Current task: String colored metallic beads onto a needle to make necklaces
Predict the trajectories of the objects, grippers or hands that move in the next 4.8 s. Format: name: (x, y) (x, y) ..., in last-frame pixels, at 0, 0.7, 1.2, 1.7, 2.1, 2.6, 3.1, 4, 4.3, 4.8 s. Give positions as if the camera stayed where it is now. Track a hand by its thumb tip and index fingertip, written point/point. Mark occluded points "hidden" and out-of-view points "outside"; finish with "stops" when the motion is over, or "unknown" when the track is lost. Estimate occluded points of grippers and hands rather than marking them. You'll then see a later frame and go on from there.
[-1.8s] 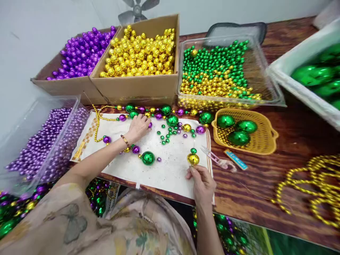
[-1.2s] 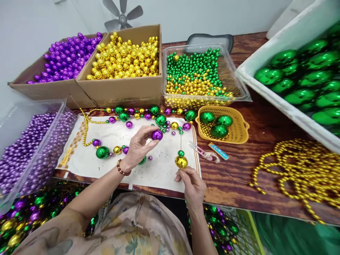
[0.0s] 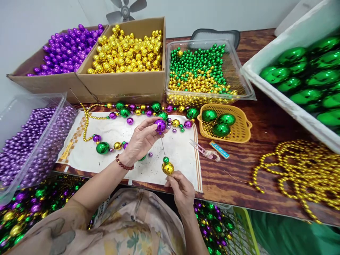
long beading needle: (164, 151) (168, 152) (167, 152) (168, 148) (186, 150) (191, 149) (189, 147) (190, 149) (189, 150) (189, 145)
medium gold bead: (168, 168) (169, 164) (168, 164) (169, 158) (187, 160) (195, 159) stops
small green bead: (166, 160) (168, 157) (167, 158) (168, 150) (178, 152) (191, 153) (188, 151) (190, 153) (189, 154) (189, 149)
medium purple bead: (160, 126) (169, 137) (168, 138) (169, 140) (186, 148) (192, 145) (189, 142) (190, 145) (188, 146) (189, 139)
left hand: (158, 126)/(160, 119) (169, 141)/(170, 130) (168, 144)/(169, 130) (168, 144)/(170, 133) (173, 130)/(175, 127) (175, 130)/(175, 131) (182, 130)/(182, 130) (199, 80)/(202, 82) (204, 91)/(208, 93) (208, 86)/(211, 87)
right hand: (170, 176)/(167, 181) (170, 170)/(166, 174) (169, 170)/(165, 174) (169, 165)/(165, 170) (183, 164)/(181, 165) (189, 165)/(186, 167) stops

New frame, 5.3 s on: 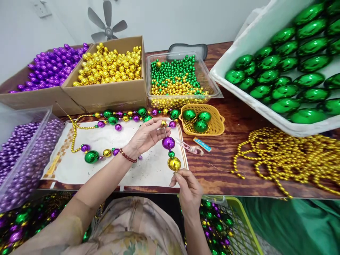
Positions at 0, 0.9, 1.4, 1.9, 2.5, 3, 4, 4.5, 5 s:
long beading needle: (170, 149) (169, 148) (183, 154) (201, 166) (208, 167) (210, 159) outside hidden hidden
medium gold bead: (174, 164) (171, 161) (165, 162) (155, 166) (144, 169) stops
small green bead: (172, 154) (170, 152) hidden hidden hidden hidden hidden hidden (149, 164)
medium purple bead: (168, 143) (168, 141) (175, 148) (182, 166) (175, 167) (170, 168) hidden hidden (156, 164)
small gold bead: (164, 124) (166, 130) (182, 144) (189, 166) hidden hidden hidden hidden (165, 166)
left hand: (161, 121)/(165, 121) (166, 130)/(168, 122) (183, 140)/(187, 141) (192, 169)/(194, 166) (187, 169)/(185, 172) (186, 168)/(182, 171) (162, 167)/(164, 169) (163, 167)/(164, 166) (135, 137)/(138, 132)
right hand: (178, 173)/(175, 178) (173, 170)/(171, 173) (180, 164)/(177, 162) (206, 167)/(208, 168) (206, 162)/(203, 165) (200, 162)/(199, 161) outside unknown

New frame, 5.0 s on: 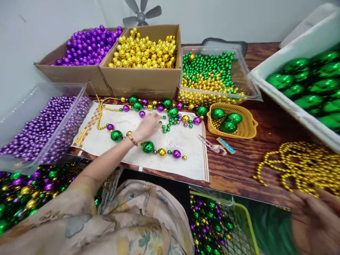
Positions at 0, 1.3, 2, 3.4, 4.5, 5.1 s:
long beading needle: hidden (232, 153) (229, 162) (207, 156) (208, 153) (208, 154)
large green bead: (228, 127) (228, 127) (226, 128) (207, 125) (214, 130) (213, 135)
left hand: (160, 126)/(162, 121) (152, 107)/(155, 101) (240, 130)/(233, 125) (212, 114)/(210, 120) (222, 128)/(217, 122) (220, 129)/(213, 128)

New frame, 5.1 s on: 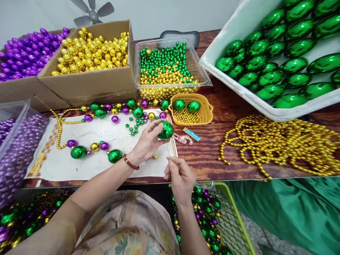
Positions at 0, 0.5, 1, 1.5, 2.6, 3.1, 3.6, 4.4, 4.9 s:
long beading needle: (168, 149) (174, 150) (171, 133) (166, 137) (166, 140) (162, 135) (166, 126) outside hidden
large green bead: (165, 130) (173, 142) (172, 144) (170, 146) (171, 150) (167, 147) (167, 150) (159, 147) (159, 151)
small lilac bead: hidden hidden hidden (155, 119) (158, 125) (164, 140) hidden hidden hidden
left hand: (165, 125)/(165, 123) (179, 142)/(177, 132) (151, 125)/(155, 127) (156, 121)/(156, 120) (159, 123)/(161, 121) (163, 122)/(163, 126) (162, 112)/(164, 117) (164, 146)/(174, 131) (165, 141)/(169, 143)
right hand: (170, 159)/(166, 160) (173, 154)/(172, 155) (172, 153)/(172, 155) (173, 156)/(172, 159) (176, 160)/(174, 164) (176, 153)/(173, 152) (166, 135)/(164, 140) (182, 80)/(177, 92) unknown

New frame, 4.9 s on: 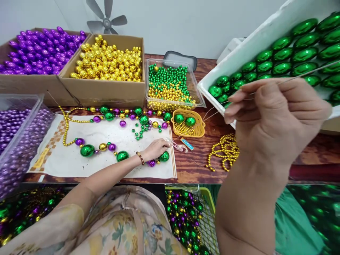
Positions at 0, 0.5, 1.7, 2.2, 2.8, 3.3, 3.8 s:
long beading needle: (297, 76) (221, 93) (172, 124) (175, 121) (170, 120) (161, 121) (156, 124)
medium gold bead: hidden hidden hidden hidden (125, 62) (149, 100) (147, 101)
left hand: (167, 148)/(170, 150) (147, 137)/(147, 134) (115, 83)/(115, 82) (123, 78)/(123, 77) (126, 59)/(127, 59) (149, 100)/(151, 93) (143, 97)/(147, 96)
right hand: (253, 84)/(245, 89) (188, 119)/(189, 116) (166, 133)/(165, 132) (168, 136)/(166, 134) (167, 132)/(164, 129) (165, 136)/(162, 135) (162, 139)/(157, 138)

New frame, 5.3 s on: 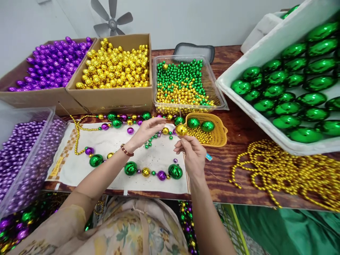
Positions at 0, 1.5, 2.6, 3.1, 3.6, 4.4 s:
long beading needle: (181, 122) (201, 113) (153, 145) (152, 145) (151, 144) (152, 137)
medium gold bead: (181, 130) (200, 118) (157, 155) (156, 157) (156, 157) (153, 150)
small green bead: hidden hidden (145, 128) (143, 128) (143, 128) (152, 137)
left hand: (165, 128)/(169, 123) (165, 136)/(167, 134) (144, 127)/(146, 126) (143, 125)/(146, 125) (142, 126)/(144, 124) (152, 137)/(154, 131)
right hand: (182, 139)/(179, 140) (196, 128)/(198, 129) (159, 163)/(158, 164) (159, 166)/(158, 167) (159, 166)/(157, 167) (155, 161)/(154, 160)

